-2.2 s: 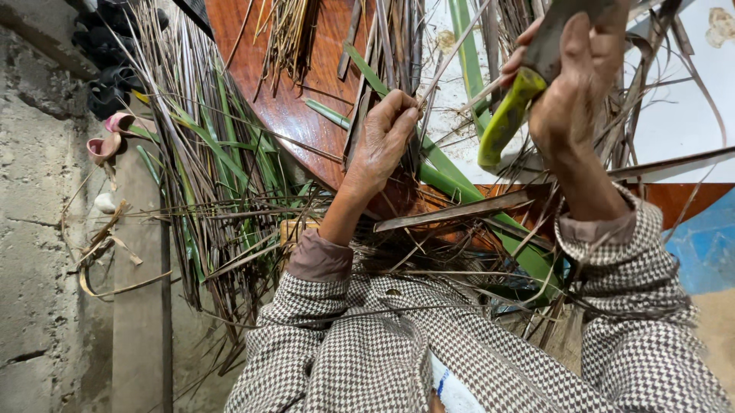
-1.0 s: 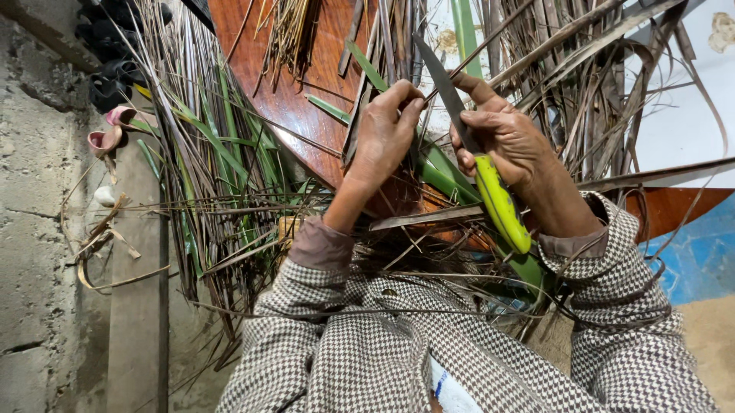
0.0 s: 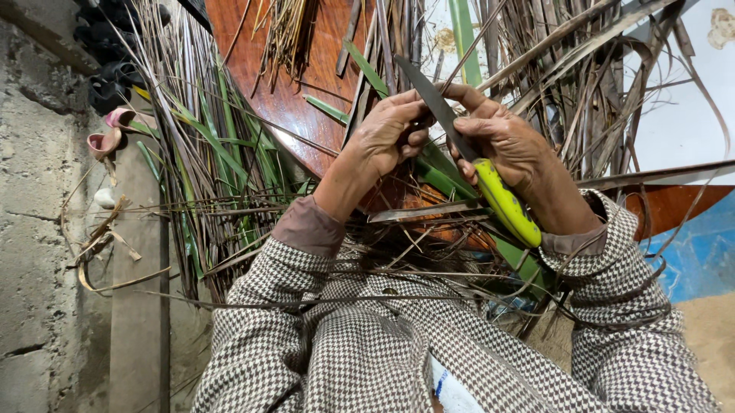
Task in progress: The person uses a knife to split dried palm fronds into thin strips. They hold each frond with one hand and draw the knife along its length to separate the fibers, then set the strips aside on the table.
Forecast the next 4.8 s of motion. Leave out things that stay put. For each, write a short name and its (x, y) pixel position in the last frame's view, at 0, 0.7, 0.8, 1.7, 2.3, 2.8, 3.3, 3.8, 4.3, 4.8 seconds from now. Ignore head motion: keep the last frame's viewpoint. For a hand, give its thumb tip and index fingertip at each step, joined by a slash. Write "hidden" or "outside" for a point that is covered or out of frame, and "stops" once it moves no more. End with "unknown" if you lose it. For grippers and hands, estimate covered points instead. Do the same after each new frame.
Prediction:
knife with yellow-green handle: (473, 156) (473, 157) (473, 158) (471, 161) (470, 156) (495, 134) (524, 112) (469, 165) stops
dried brown palm frond: (450, 80) (453, 85) (452, 86) (451, 89) (461, 92) (458, 98) (462, 97) (450, 93) (438, 106) (446, 101)
left hand: (430, 101)/(438, 95) (438, 110)/(439, 92) (434, 107)/(441, 96) (425, 114)/(426, 109) (449, 117)/(455, 113) (424, 130)/(414, 146) (406, 142)/(398, 158) (429, 122)/(432, 120) (412, 122)/(416, 123) (421, 137)/(435, 127)
right hand: (455, 124)/(440, 92) (450, 124)/(436, 96) (452, 126)/(439, 96) (452, 130)/(439, 101) (452, 125)/(446, 105) (478, 104)/(476, 91) (514, 78)/(512, 57) (448, 135)/(438, 105) (452, 146)/(434, 116) (448, 144)/(435, 116)

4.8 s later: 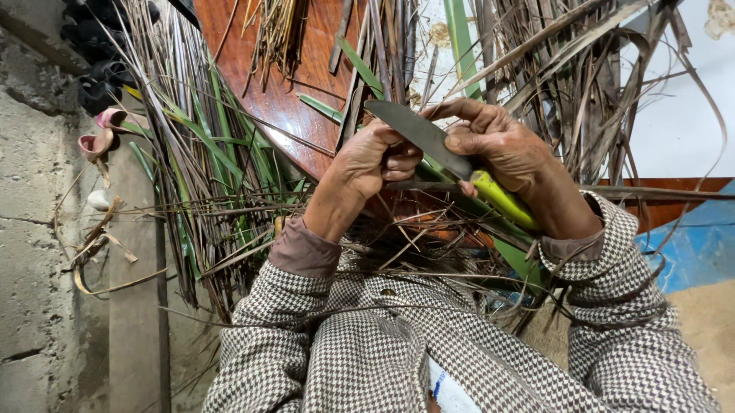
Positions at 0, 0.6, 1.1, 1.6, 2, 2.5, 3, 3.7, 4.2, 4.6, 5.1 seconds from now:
knife with yellow-green handle: (465, 170) (509, 129) (479, 159) (511, 128) (490, 141) (509, 133) (523, 118) (519, 122) (484, 158) (489, 153) (477, 166)
dried brown palm frond: (442, 99) (461, 102) (455, 97) (457, 92) (453, 94) (457, 100) (453, 96) (455, 98) (451, 98) (445, 106) (454, 98)
left hand: (417, 135)/(431, 125) (418, 149)/(412, 157) (418, 136)/(420, 146) (392, 144)/(387, 151) (417, 115)/(414, 113) (399, 151)/(393, 144) (369, 159)/(367, 164) (406, 139)/(400, 134) (417, 122)/(416, 126) (422, 131)/(419, 145) (423, 133)/(427, 121)
right hand: (444, 143)/(430, 115) (490, 91)/(488, 70) (465, 119)/(455, 104) (499, 92)/(496, 69) (477, 108)/(476, 84) (494, 95)/(488, 81) (515, 82)/(510, 60) (516, 81)/(511, 60) (467, 116)/(460, 95) (474, 120)/(465, 95) (458, 135)/(446, 106)

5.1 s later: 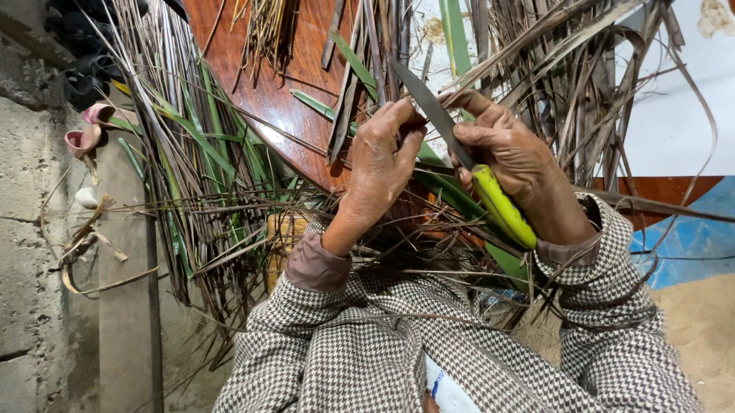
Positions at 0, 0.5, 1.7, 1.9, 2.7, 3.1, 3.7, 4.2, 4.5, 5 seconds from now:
knife with yellow-green handle: (471, 162) (467, 167) (477, 162) (478, 158) (496, 148) (524, 124) (486, 143) (479, 150) (489, 143) (476, 157)
dried brown palm frond: (448, 93) (448, 100) (438, 129) (435, 129) (444, 134) (440, 129) (443, 105) (462, 90) (450, 97) (454, 94)
left hand: (416, 128)/(420, 116) (431, 108)/(440, 111) (420, 148)/(419, 157) (417, 155)/(416, 164) (407, 182)/(400, 191) (376, 185)/(372, 201) (403, 135)/(394, 130) (433, 105)/(433, 98) (414, 111)/(414, 108) (419, 120)/(421, 117)
right hand: (451, 130)/(439, 100) (447, 130)/(445, 109) (462, 132)/(453, 107) (466, 128)/(459, 104) (482, 107)/(476, 89) (515, 84)/(503, 68) (476, 106)/(478, 90) (465, 113)/(462, 95) (478, 110)/(475, 91) (464, 125)/(458, 101)

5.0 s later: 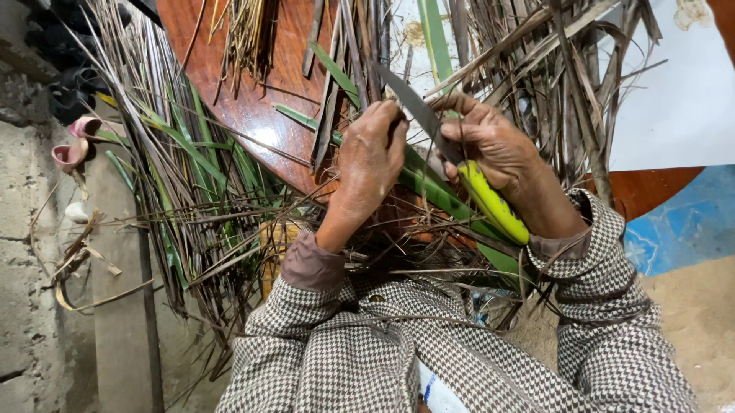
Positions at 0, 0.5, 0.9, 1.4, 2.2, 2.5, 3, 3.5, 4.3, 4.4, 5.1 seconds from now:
knife with yellow-green handle: (458, 158) (461, 155) (473, 139) (488, 134) (453, 164) (453, 163) (456, 163) (473, 148) (463, 154) (463, 153) (500, 127)
dried brown palm frond: (434, 96) (436, 97) (431, 110) (431, 119) (425, 113) (428, 113) (427, 114) (427, 123) (421, 126) (421, 126) (425, 132)
left hand: (400, 123)/(403, 120) (405, 124)/(408, 124) (402, 131)/(405, 129) (371, 165)/(370, 168) (398, 134)/(398, 130) (401, 136)/(402, 133) (400, 137)/(400, 137) (399, 145)/(400, 145) (389, 152)/(388, 157) (387, 151)/(386, 158) (343, 195)/(343, 202)
right hand: (445, 127)/(438, 104) (447, 119)/(444, 99) (463, 109)/(461, 89) (484, 97)/(477, 79) (435, 134)/(427, 115) (438, 129)/(428, 112) (442, 127)/(431, 110) (457, 111)/(456, 100) (452, 118)/(443, 108) (454, 114)/(448, 106) (492, 90)/(492, 83)

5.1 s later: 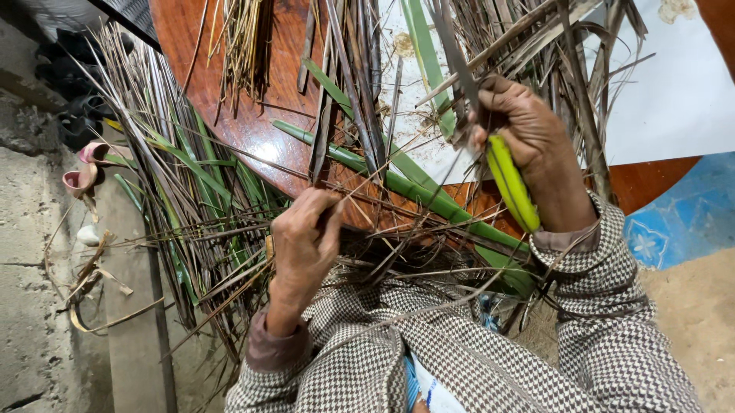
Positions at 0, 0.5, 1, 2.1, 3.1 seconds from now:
knife with yellow-green handle: (489, 130) (464, 158) (481, 141) (471, 147) (479, 141)
left hand: (340, 205)/(341, 211) (347, 198)/(349, 204) (336, 212)/(339, 219) (393, 156)/(394, 157) (365, 174)/(367, 179)
right hand: (479, 94)/(478, 87) (450, 118)/(446, 113) (469, 105)/(465, 97) (453, 111)/(449, 105) (467, 102)/(463, 94)

